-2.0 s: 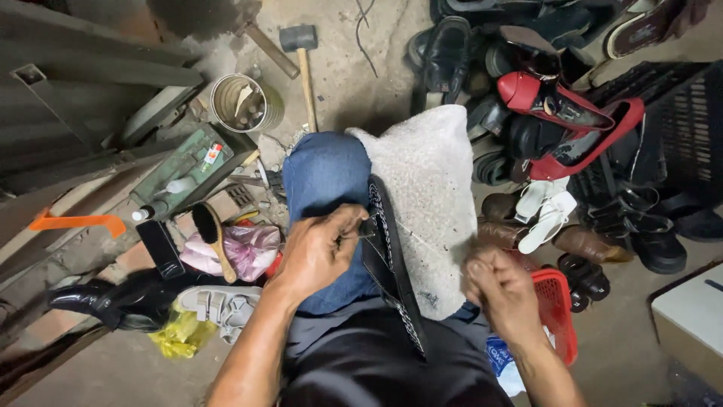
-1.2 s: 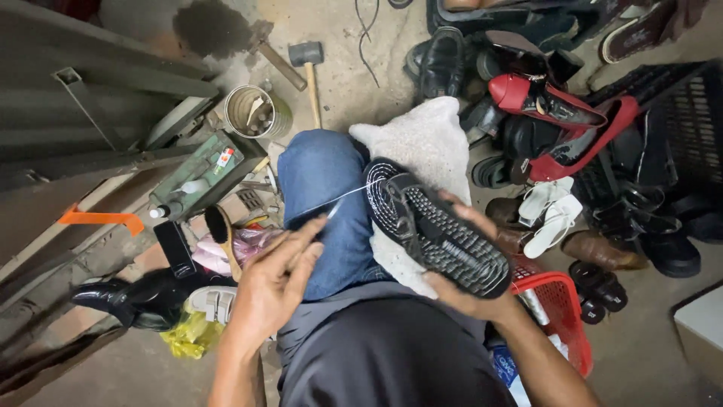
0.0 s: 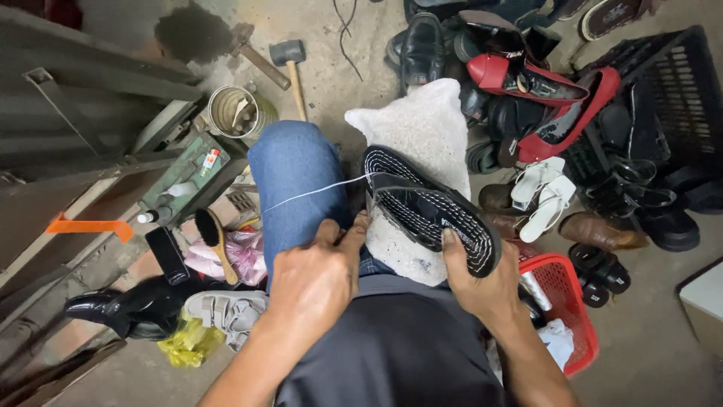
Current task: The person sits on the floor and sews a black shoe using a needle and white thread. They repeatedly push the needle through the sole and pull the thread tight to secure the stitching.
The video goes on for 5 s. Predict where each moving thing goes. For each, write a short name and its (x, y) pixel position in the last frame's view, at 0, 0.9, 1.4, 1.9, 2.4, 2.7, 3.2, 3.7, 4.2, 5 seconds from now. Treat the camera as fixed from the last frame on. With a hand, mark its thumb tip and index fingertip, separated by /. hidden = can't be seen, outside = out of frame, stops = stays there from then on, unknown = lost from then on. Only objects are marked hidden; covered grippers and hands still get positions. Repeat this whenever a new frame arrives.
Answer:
black flip-flop sandal: (430, 211) (439, 214) (438, 221) (435, 222) (433, 222) (432, 222) (388, 244) (372, 232) (354, 238) (368, 230)
wooden-handled sewing awl: (361, 220) (377, 210) (374, 217) (374, 223) (375, 222) (372, 213) (335, 202) (329, 195) (312, 199) (333, 197)
white thread: (316, 191) (316, 191) (316, 191) (316, 191) (316, 191) (316, 191) (316, 191) (316, 191) (316, 191) (381, 184)
left hand: (349, 253)/(362, 215) (376, 234)/(391, 200) (375, 244)/(385, 206) (373, 248)/(383, 203) (371, 245)/(382, 203) (372, 244)/(384, 219) (329, 216)/(351, 201) (331, 205)/(351, 193) (334, 202)/(335, 196) (357, 194)/(357, 190)
right hand: (449, 235)/(453, 254) (461, 242)/(460, 251) (462, 246)/(463, 253) (460, 249)/(467, 248) (457, 251)/(465, 252) (443, 252)/(450, 243) (379, 273)/(391, 208) (366, 276)/(385, 206) (398, 187)/(403, 166) (395, 198)/(384, 189)

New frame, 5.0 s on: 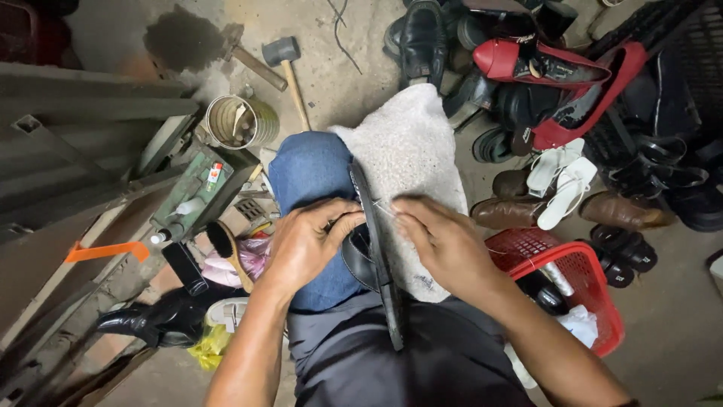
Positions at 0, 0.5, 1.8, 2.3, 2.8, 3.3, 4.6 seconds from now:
wooden-handled sewing awl: (337, 222) (332, 222) (290, 239) (280, 272) (307, 242) (322, 252) (267, 290)
white thread: (384, 208) (378, 210) (333, 207) (316, 224) (344, 218) (354, 221) (329, 241)
left hand: (360, 217)/(360, 211) (354, 226)/(340, 215) (315, 232)/(306, 250) (309, 273)/(309, 269) (328, 234)/(330, 218) (331, 249)/(330, 269) (288, 295)/(277, 291)
right hand: (401, 219)/(388, 209) (392, 229)/(380, 188) (375, 237)/(383, 184) (375, 226)/(379, 174) (384, 229)/(382, 177) (376, 229)/(375, 187) (395, 227)/(391, 195)

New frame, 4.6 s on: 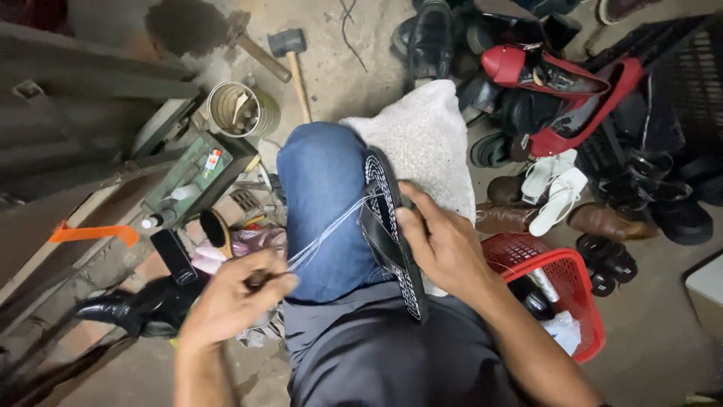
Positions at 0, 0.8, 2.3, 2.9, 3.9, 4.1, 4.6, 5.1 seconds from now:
black flip-flop sandal: (392, 234) (384, 237) (382, 235) (418, 227) (450, 222) (457, 215) (432, 219) (408, 214)
wooden-handled sewing awl: (269, 275) (168, 301) (339, 225) (312, 261) (390, 205) (394, 202) (362, 210) (336, 207)
white thread: (330, 232) (293, 232) (402, 226) (332, 194) stops
left hand: (290, 280)/(278, 277) (181, 298)/(173, 319) (337, 224)/(352, 200) (316, 288)/(317, 251) (388, 217)/(396, 213) (393, 220)/(396, 219) (371, 219)/(375, 214) (356, 200)/(357, 195)
right hand: (403, 217)/(400, 186) (394, 209)/(401, 210) (424, 261)/(417, 242) (416, 291)/(450, 229) (444, 278)/(481, 220) (452, 263)/(501, 199) (432, 242)/(429, 201) (415, 246)/(422, 180)

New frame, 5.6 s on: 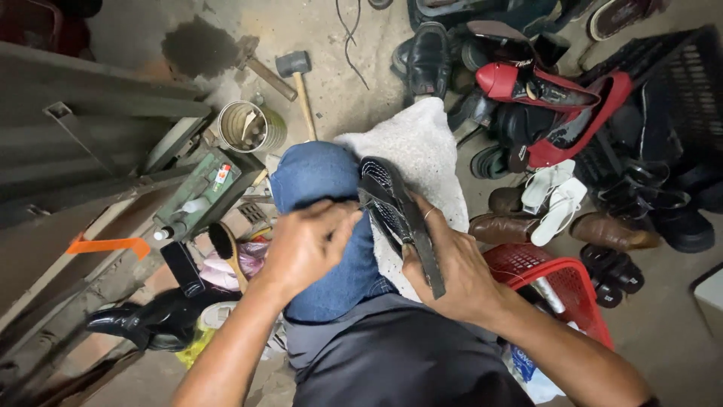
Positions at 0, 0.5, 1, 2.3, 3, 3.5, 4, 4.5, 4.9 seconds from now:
black flip-flop sandal: (401, 226) (393, 232) (379, 230) (392, 227) (328, 257) (355, 235) (350, 233) (327, 247) (328, 247)
wooden-handled sewing awl: (345, 224) (328, 225) (328, 223) (351, 220) (286, 246) (308, 215) hidden hidden hidden
left hand: (352, 214)/(362, 211) (346, 218)/(355, 216) (332, 225)/(341, 221) (356, 215)/(360, 214) (301, 238)/(288, 252) (335, 211)/(348, 209) (338, 224)/(342, 210) (315, 226)/(308, 237) (309, 219)/(298, 242)
right hand: (406, 249)/(408, 189) (399, 255)/(401, 202) (387, 257)/(386, 204) (405, 259)/(410, 195) (360, 287)/(344, 231) (397, 253)/(383, 199) (389, 244)/(378, 196) (361, 263)/(346, 216) (363, 266)/(348, 214)

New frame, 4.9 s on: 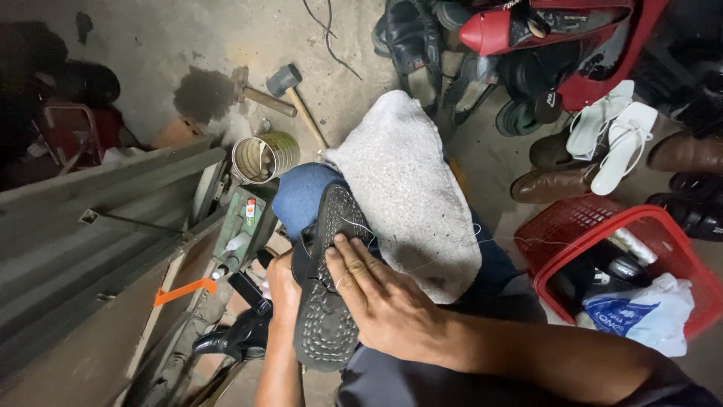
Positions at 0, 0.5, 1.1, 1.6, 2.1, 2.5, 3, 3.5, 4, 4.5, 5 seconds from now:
black flip-flop sandal: (331, 279) (420, 225) (371, 261) (377, 263) (400, 234) (382, 249) (395, 244) (404, 244) (411, 235) (407, 241) (395, 247)
wooden-handled sewing awl: hidden (341, 247) (342, 252) (338, 249) (336, 261) (336, 269) (342, 279) (367, 294) (350, 283) (351, 285) (374, 286)
left hand: (315, 250)/(311, 273) (348, 261)/(350, 236) (351, 248)/(336, 237) (347, 243)/(341, 257) (339, 274)/(339, 269) (340, 277)/(334, 278) (359, 281)/(341, 273) (357, 273)/(386, 291) (356, 279)/(352, 290) (359, 286)/(350, 275) (366, 269)/(387, 278)
right hand: (363, 297)/(330, 255) (420, 243)/(410, 227) (363, 325)/(363, 243) (381, 295)/(374, 245) (405, 259)/(396, 225) (392, 271)/(384, 227) (403, 267)/(398, 223) (411, 264)/(410, 221) (418, 258)/(412, 250) (413, 265)/(409, 236) (406, 272)/(407, 231)

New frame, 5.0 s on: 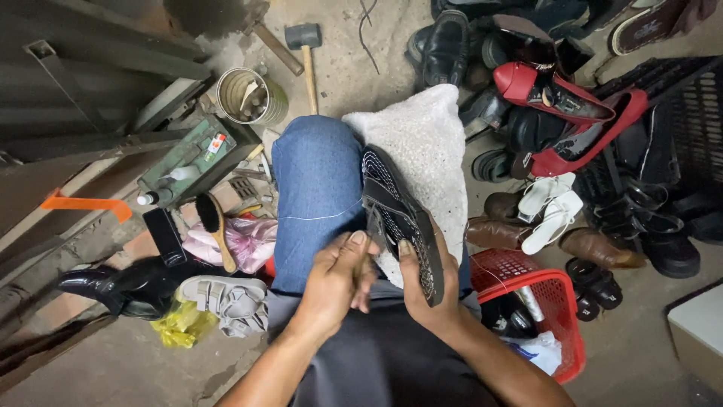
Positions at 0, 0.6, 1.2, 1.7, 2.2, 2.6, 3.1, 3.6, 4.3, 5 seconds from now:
black flip-flop sandal: (402, 223) (432, 210) (435, 222) (437, 219) (380, 238) (380, 225) (368, 231) (346, 238) (331, 228) (336, 223)
wooden-handled sewing awl: (361, 256) (325, 277) (371, 227) (371, 222) (312, 214) (313, 209) (322, 215) hidden hidden hidden
white thread: (319, 217) (319, 217) (319, 217) (319, 217) (319, 217) (319, 217) (319, 217) (396, 194) (399, 181) (374, 174)
left hand: (362, 235)/(376, 252) (338, 282)/(331, 258) (373, 245)/(377, 212) (372, 240)/(379, 207) (333, 214)/(341, 201) (337, 210)/(343, 193) (334, 210)/(329, 215) (318, 221)/(329, 179) (335, 187)/(327, 199) (316, 199)/(319, 178)
right hand: (405, 249)/(419, 212) (435, 227)/(431, 219) (437, 245)/(434, 239) (435, 245)/(436, 234) (404, 234)/(397, 204) (365, 283)/(403, 198) (378, 269)/(390, 203) (431, 193)/(434, 178) (478, 174)/(485, 160) (398, 182)/(387, 178)

